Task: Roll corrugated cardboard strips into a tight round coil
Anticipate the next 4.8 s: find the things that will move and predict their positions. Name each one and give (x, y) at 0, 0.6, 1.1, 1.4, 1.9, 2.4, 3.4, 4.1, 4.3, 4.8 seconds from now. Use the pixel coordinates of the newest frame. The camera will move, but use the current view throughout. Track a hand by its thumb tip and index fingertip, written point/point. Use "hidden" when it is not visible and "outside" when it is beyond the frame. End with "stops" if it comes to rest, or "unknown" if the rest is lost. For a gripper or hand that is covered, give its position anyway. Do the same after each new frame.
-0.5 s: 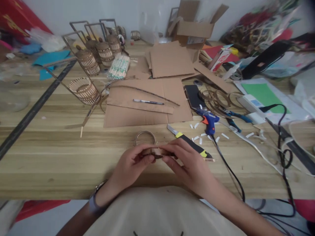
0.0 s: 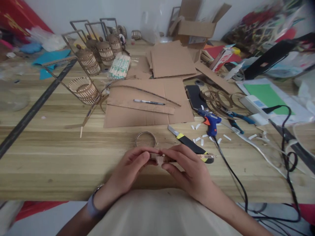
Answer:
round corrugated cardboard coil: (156, 159) (156, 157) (156, 157) (152, 156) (150, 158) (152, 156) (151, 151) (147, 151) (147, 147) (147, 151)
corrugated cardboard strip: (205, 156) (202, 155) (204, 156) (202, 152) (197, 153) (179, 143) (169, 133) (165, 133) stops
right hand: (164, 162)/(158, 152) (164, 160)/(159, 154) (163, 159)/(159, 154) (160, 160)/(157, 157) (161, 166)/(155, 157) (165, 159)/(157, 155) (163, 155)/(157, 154) (159, 148)/(156, 149) stops

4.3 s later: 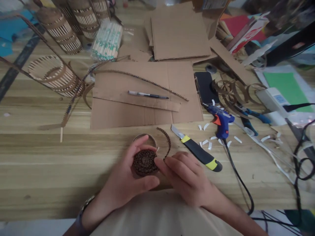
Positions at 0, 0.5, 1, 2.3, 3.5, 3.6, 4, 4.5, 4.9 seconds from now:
round corrugated cardboard coil: (146, 163) (146, 175) (147, 157) (124, 164) (141, 177) (143, 177) (146, 182) (147, 192) (147, 183)
corrugated cardboard strip: (169, 142) (169, 145) (178, 135) (145, 155) (177, 188) (181, 190) (185, 199) (196, 227) (190, 207)
thin roll of double-sided tape: (145, 144) (145, 144) (145, 144) (145, 144) (137, 140) (138, 141) (142, 143) (147, 150) (146, 150)
left hand: (158, 175)/(148, 139) (155, 196)/(156, 144) (159, 164)/(153, 140) (132, 172)/(131, 151) (144, 182)/(149, 163) (144, 183)/(150, 164) (146, 188)/(155, 170) (145, 195)/(156, 178) (149, 190)/(157, 174)
right hand: (164, 165)/(159, 167) (164, 166)/(162, 170) (166, 173)/(150, 175) (153, 159)/(151, 153) (174, 149)/(169, 146) (178, 142)/(172, 138) (166, 152)/(162, 155) (176, 142)/(173, 145) (166, 159)/(151, 159)

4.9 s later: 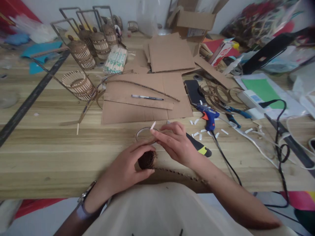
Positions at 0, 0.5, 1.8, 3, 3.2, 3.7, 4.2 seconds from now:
round corrugated cardboard coil: (147, 159) (147, 152) (149, 153) (152, 156) stops
corrugated cardboard strip: (181, 174) (181, 174) (187, 173) (188, 195) (187, 198) (179, 184) (185, 193)
thin roll of double-sided tape: (146, 136) (152, 134) stops
small piece of white tape: (153, 126) (165, 143) (157, 145) (158, 155) (158, 159) (155, 153) (155, 156)
left hand: (149, 166)/(155, 152) (152, 160)/(153, 143) (154, 159)/(157, 143) (154, 163)/(158, 142) (152, 161)/(159, 142) (152, 160)/(154, 145) (152, 161)/(155, 149)
right hand: (161, 140)/(149, 130) (165, 143)/(165, 140) (153, 152)/(156, 145) (154, 155)/(148, 136) (153, 153)/(146, 137) unknown

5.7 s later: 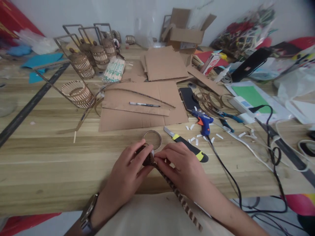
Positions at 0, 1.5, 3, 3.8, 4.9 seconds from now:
corrugated cardboard strip: (178, 195) (181, 192) (177, 198) (179, 195) (184, 191)
small piece of white tape: (153, 156) (157, 156) hidden (155, 154) (192, 133)
right hand: (157, 154)/(155, 162) (165, 152)/(161, 157) (159, 153)/(156, 157) (159, 154)/(157, 158) (194, 134)/(191, 137)

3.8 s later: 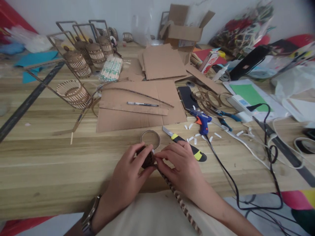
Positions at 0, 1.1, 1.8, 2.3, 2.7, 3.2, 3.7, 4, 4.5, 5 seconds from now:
round corrugated cardboard coil: (148, 159) (150, 161) (150, 162) (146, 160) (150, 163) (157, 169) (153, 166) (147, 156) (149, 159) (154, 166)
corrugated cardboard strip: (177, 196) (183, 191) (185, 187) (173, 179) (173, 168) (171, 153) (153, 143) (156, 139) (158, 141) (153, 160)
small piece of white tape: (154, 155) (190, 132) (191, 140) (191, 140) hidden hidden hidden hidden hidden hidden
left hand: (150, 161)/(152, 146) (148, 166)/(153, 146) (148, 167)/(152, 149) (146, 164)/(149, 148) (149, 168)/(154, 152) (154, 172)/(162, 159) (151, 168)/(154, 147) (150, 164)/(143, 140) (143, 155)/(147, 152) (149, 165)/(155, 165)
right hand: (158, 155)/(155, 159) (192, 133)/(190, 137) (204, 130)/(198, 129) (177, 189)/(173, 188) (178, 172)/(172, 176) (160, 156)/(162, 155) (151, 151)/(152, 146) (156, 156)/(154, 158) (157, 153)/(154, 153) (158, 160)/(154, 163)

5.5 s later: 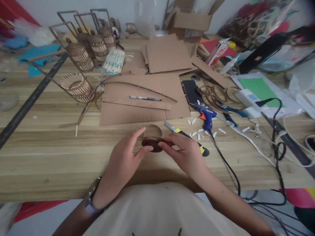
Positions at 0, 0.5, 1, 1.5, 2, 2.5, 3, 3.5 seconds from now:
round corrugated cardboard coil: (153, 144) (148, 148) (141, 153) (148, 170) (138, 181) (146, 170) (145, 159) (147, 160)
corrugated cardboard strip: (156, 140) (153, 148) (146, 152) (155, 172) (140, 177) (151, 172) (153, 160) (155, 162)
thin roll of double-sided tape: (153, 133) (153, 133) (152, 135) (151, 142) (153, 147) (147, 137) (141, 131) (142, 133)
left hand: (149, 144)/(147, 130) (150, 153)/(149, 139) (142, 160)/(143, 139) (150, 190)/(156, 156) (134, 214)/(149, 169) (146, 187)/(153, 156) (147, 169)/(148, 147) (149, 170)/(151, 148)
right hand: (160, 142)/(157, 143) (148, 153)/(155, 154) (153, 145)/(152, 143) (158, 149)/(156, 150) (163, 140)/(157, 135) (161, 137)/(159, 134) (169, 132)/(165, 132) (160, 136)/(154, 138)

